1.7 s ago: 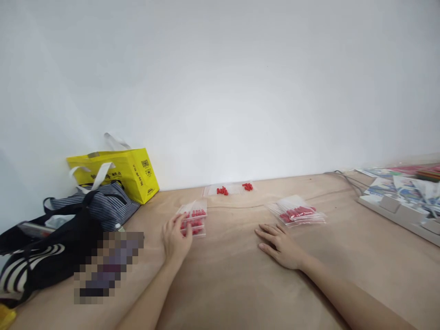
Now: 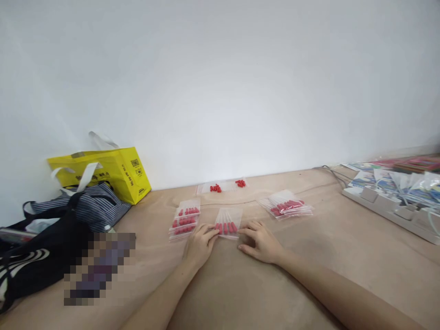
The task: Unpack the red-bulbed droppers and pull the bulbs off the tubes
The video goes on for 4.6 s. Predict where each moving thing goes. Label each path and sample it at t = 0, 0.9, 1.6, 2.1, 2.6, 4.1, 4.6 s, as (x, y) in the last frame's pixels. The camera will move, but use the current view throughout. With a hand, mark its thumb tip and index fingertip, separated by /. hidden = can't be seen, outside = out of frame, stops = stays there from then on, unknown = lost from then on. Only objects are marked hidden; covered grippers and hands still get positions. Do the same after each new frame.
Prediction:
clear zip bag: (228, 223) (235, 223) (234, 222) (233, 222) (227, 222) (227, 230) (226, 233)
bunch of red-bulbed droppers: hidden hidden hidden hidden hidden (235, 233) (248, 225)
left hand: (216, 236)/(222, 233) (231, 229)/(220, 225) (235, 231)/(224, 223) (237, 233)/(225, 222) (226, 234)/(223, 219) (224, 235)/(228, 228) (215, 240)/(220, 234)
right hand: (241, 248)/(236, 235) (239, 236)/(239, 243) (237, 232)/(237, 240) (238, 230)/(237, 236) (239, 224)/(235, 228) (240, 242)/(237, 233) (257, 229)/(255, 223)

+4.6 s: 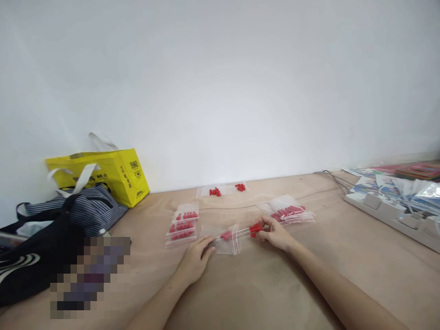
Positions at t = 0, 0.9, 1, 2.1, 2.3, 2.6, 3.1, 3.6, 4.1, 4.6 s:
clear zip bag: (225, 239) (219, 238) (219, 239) (222, 244) (222, 245) (220, 239) (220, 239) (216, 239) (182, 207) (165, 218)
bunch of red-bulbed droppers: (249, 231) (259, 215) (258, 217) (256, 222) (256, 222) (256, 222) (247, 217) (250, 221) stops
bunch of red-bulbed droppers: (223, 237) (223, 237) (223, 237) (229, 246) (233, 244) (260, 213) (253, 216) (259, 218) hidden hidden
left hand: (214, 247)/(219, 239) (211, 247)/(216, 239) (211, 246)/(216, 239) (216, 252)/(223, 243) (216, 252)/(220, 242) (214, 249)/(218, 241) (215, 248)/(220, 243) (234, 252)/(234, 239) (179, 217)/(184, 212) (170, 226)/(173, 220)
right hand: (257, 236)/(256, 229) (259, 217)/(261, 220) (257, 219)/(259, 221) (235, 251)/(236, 247) (240, 247)/(241, 247) (261, 217)/(263, 217) (248, 226)/(244, 226) (255, 230)/(253, 231) (255, 236)/(250, 237) (253, 238)/(250, 241)

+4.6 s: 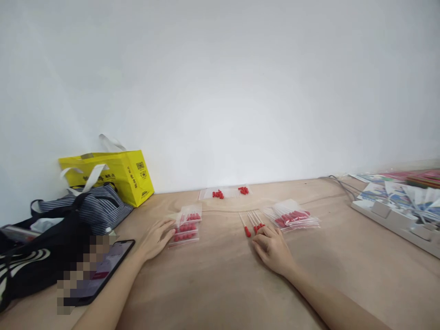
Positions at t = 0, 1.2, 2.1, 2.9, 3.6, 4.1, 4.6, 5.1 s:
clear zip bag: (190, 214) (222, 233) (224, 239) (225, 240) (226, 240) (224, 244) (229, 246) (230, 257)
left hand: (174, 227)/(177, 221) (234, 244)/(232, 251) (237, 244)/(236, 255) (231, 254)/(231, 261) (232, 257)/(233, 262) (224, 248)/(228, 254) (220, 249)/(225, 241) (222, 264)/(221, 254)
right hand: (256, 243)/(253, 245) (253, 248)/(249, 248) (243, 248)/(242, 251) (240, 254)/(240, 258) (238, 255)/(236, 262) (238, 261)/(238, 268) (244, 260)/(245, 263) (244, 271)/(241, 258)

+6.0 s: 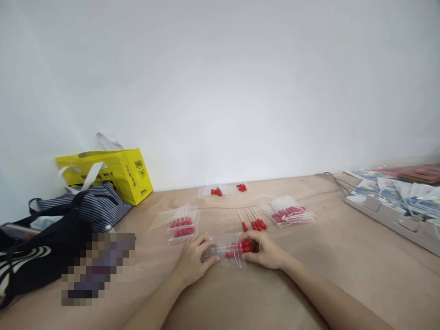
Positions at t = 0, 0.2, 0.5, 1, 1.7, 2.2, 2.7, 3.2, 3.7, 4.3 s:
clear zip bag: (225, 249) (225, 249) (224, 248) (225, 247) (225, 248) (223, 248) (223, 248) (224, 248) (225, 264) (187, 212)
bunch of red-bulbed droppers: (240, 247) (241, 246) (266, 225) (252, 218) (248, 223) (253, 221) hidden hidden hidden hidden
bunch of red-bulbed droppers: (227, 255) (227, 255) (227, 255) (227, 255) (227, 255) (228, 250) (249, 236) (256, 221) (252, 222) (252, 222)
left hand: (217, 257)/(218, 247) (218, 258)/(221, 246) (216, 257)/(220, 246) (216, 257)/(220, 247) (216, 257)/(220, 248) (216, 257)/(222, 247) (216, 257)/(220, 244) (211, 250)/(212, 242) (211, 254)/(211, 241) (183, 219)/(182, 219)
right hand: (245, 258)/(241, 249) (244, 255)/(241, 247) (268, 227)/(268, 225) (250, 218)/(247, 217) (245, 228)/(245, 228) (233, 259)/(236, 252) (254, 238)/(254, 234) (256, 220)/(254, 219) (248, 225)/(248, 226) (254, 225)/(252, 226)

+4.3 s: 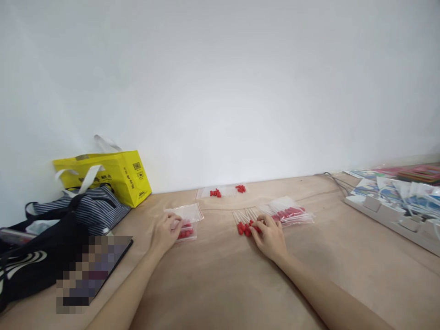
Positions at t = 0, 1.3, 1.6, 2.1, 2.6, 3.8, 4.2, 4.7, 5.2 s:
clear zip bag: (184, 225) (211, 247) (214, 247) (213, 248) (212, 249) (219, 252) stops
bunch of red-bulbed droppers: hidden hidden hidden hidden hidden (224, 259) (224, 259) (226, 257) (236, 256)
left hand: (182, 221)/(181, 221) (227, 256)/(228, 268) (231, 255)/(233, 265) (234, 257)/(235, 265) (227, 257)/(230, 264) (214, 259)/(219, 246) (212, 267)/(219, 249) (211, 264)/(218, 249) (209, 263)/(215, 248)
right hand: (253, 227)/(251, 227) (239, 246)/(244, 257) (236, 248)/(240, 265) (240, 251)/(239, 264) (241, 255)/(238, 263) (235, 255)/(227, 240) (231, 275)/(225, 260) (237, 264)/(234, 262) (236, 269)/(228, 256)

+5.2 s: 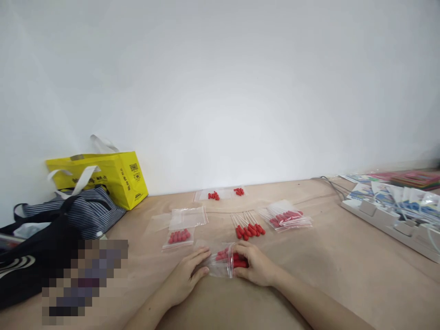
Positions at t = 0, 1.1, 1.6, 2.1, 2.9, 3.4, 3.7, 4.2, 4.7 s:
clear zip bag: (217, 260) (216, 257) (219, 259) (219, 259) (216, 258) (217, 262) (219, 264) (220, 264) (216, 271)
bunch of red-bulbed droppers: (234, 261) (265, 227) (223, 232) (225, 230) (228, 228) stops
bunch of red-bulbed droppers: (220, 256) (220, 256) (220, 256) (220, 256) (220, 256) (227, 265) (243, 265) (267, 269) (241, 226)
left hand: (207, 268)/(213, 253) (211, 255)/(214, 247) (227, 221)/(229, 224) unknown
right hand: (235, 275)/(226, 260) (267, 236)/(268, 235) (230, 236)/(234, 242) (251, 253)/(258, 264) (232, 260)/(229, 260) (228, 276)/(231, 267) (248, 274)/(244, 265) (268, 278)/(272, 277) (237, 227)/(240, 220)

